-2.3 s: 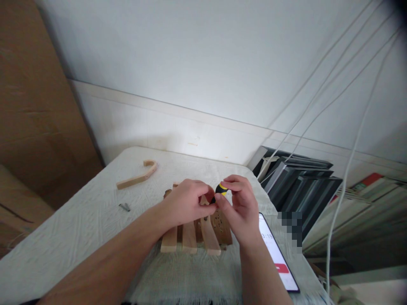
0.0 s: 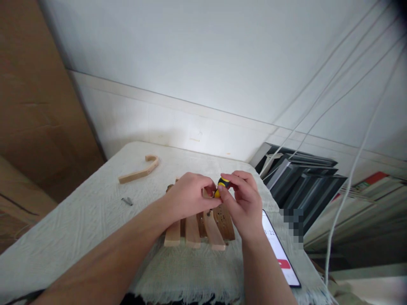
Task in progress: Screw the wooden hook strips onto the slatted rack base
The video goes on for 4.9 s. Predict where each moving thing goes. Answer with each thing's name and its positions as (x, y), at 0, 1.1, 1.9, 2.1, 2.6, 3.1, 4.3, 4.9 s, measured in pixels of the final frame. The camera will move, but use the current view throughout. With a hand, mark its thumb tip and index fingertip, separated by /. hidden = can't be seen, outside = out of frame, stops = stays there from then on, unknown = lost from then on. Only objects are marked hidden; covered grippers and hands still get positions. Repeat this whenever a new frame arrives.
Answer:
yellow and black screwdriver: (221, 186) (221, 186) (220, 190) (224, 189) (222, 188) (240, 192) (217, 198) (217, 197)
metal screw: (209, 213) hidden hidden hidden hidden (195, 216) stops
left hand: (218, 199)/(212, 200) (216, 200)/(211, 203) (219, 203)/(210, 203) (218, 202)/(215, 202) (216, 201)/(210, 203) (197, 163)/(196, 178) (169, 150)/(171, 163) (152, 167)/(148, 167)
right hand: (222, 188)/(221, 176) (220, 190)/(221, 177) (223, 190)/(225, 184) (222, 190)/(229, 186) (221, 190)/(225, 186) (245, 177)/(245, 172) (222, 180)/(222, 177) (223, 175)/(221, 176)

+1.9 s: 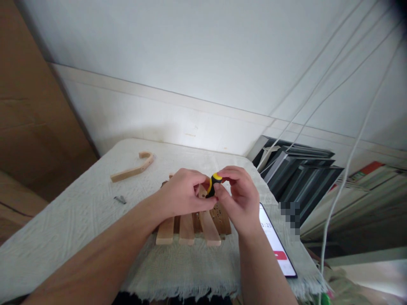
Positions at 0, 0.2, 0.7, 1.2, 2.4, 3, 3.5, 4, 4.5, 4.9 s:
yellow and black screwdriver: (213, 185) (218, 184) (215, 183) (234, 186) (212, 193) (212, 193) (208, 178) (63, 217) (107, 218) (105, 213)
wooden hook strip: (134, 171) (134, 171) (134, 171) (134, 171) (134, 171) (134, 171) (134, 171) (134, 171) (113, 180) (80, 176)
left hand: (213, 198)/(204, 199) (212, 197)/(209, 197) (210, 196)/(204, 199) (189, 158)/(189, 173) (160, 146)/(164, 159) (145, 164)/(142, 164) (118, 147)/(125, 148) (62, 157)/(76, 154) (115, 191)/(113, 190) (77, 180)/(95, 176)
right hand: (216, 184)/(218, 178) (216, 185)/(222, 181) (214, 185)/(218, 180) (240, 170)/(240, 166) (217, 175)/(217, 172) (218, 170)/(216, 171) (202, 146)/(201, 147) (75, 175)/(76, 174) (107, 192)/(110, 187) (116, 185)/(117, 180)

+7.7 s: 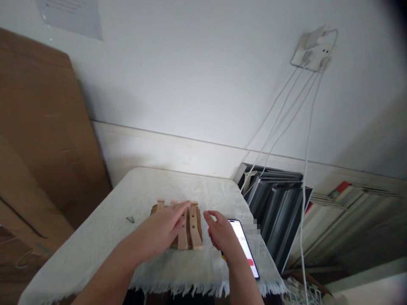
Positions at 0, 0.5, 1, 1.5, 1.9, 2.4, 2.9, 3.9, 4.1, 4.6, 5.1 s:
yellow and black screwdriver: (223, 255) (91, 244) hidden hidden hidden (218, 236) (203, 212) (211, 208) (212, 202) (208, 200) (207, 200)
metal screw: (132, 219) hidden hidden hidden hidden hidden (194, 212) stops
metal screw: (129, 219) hidden hidden hidden (124, 217) (138, 204) (145, 210) hidden hidden (149, 213) (149, 213)
left hand: (182, 218)/(191, 204) (63, 220)/(75, 209) (111, 220)/(120, 214) (125, 225)/(130, 225) (121, 216)/(127, 216) (139, 200)/(140, 198) (143, 212)/(143, 212) (190, 220)/(196, 221) (190, 218)/(198, 222) (188, 219)/(195, 222) (188, 221)/(196, 221)
right hand: (204, 212)/(203, 214) (77, 240)/(75, 237) (130, 224)/(129, 225) (130, 224)/(131, 225) (98, 250)/(93, 250) (200, 210)/(193, 210) (197, 211)/(191, 216) (212, 205)/(211, 195) (215, 193)/(218, 188) (210, 195)/(216, 186) (205, 194)/(211, 184)

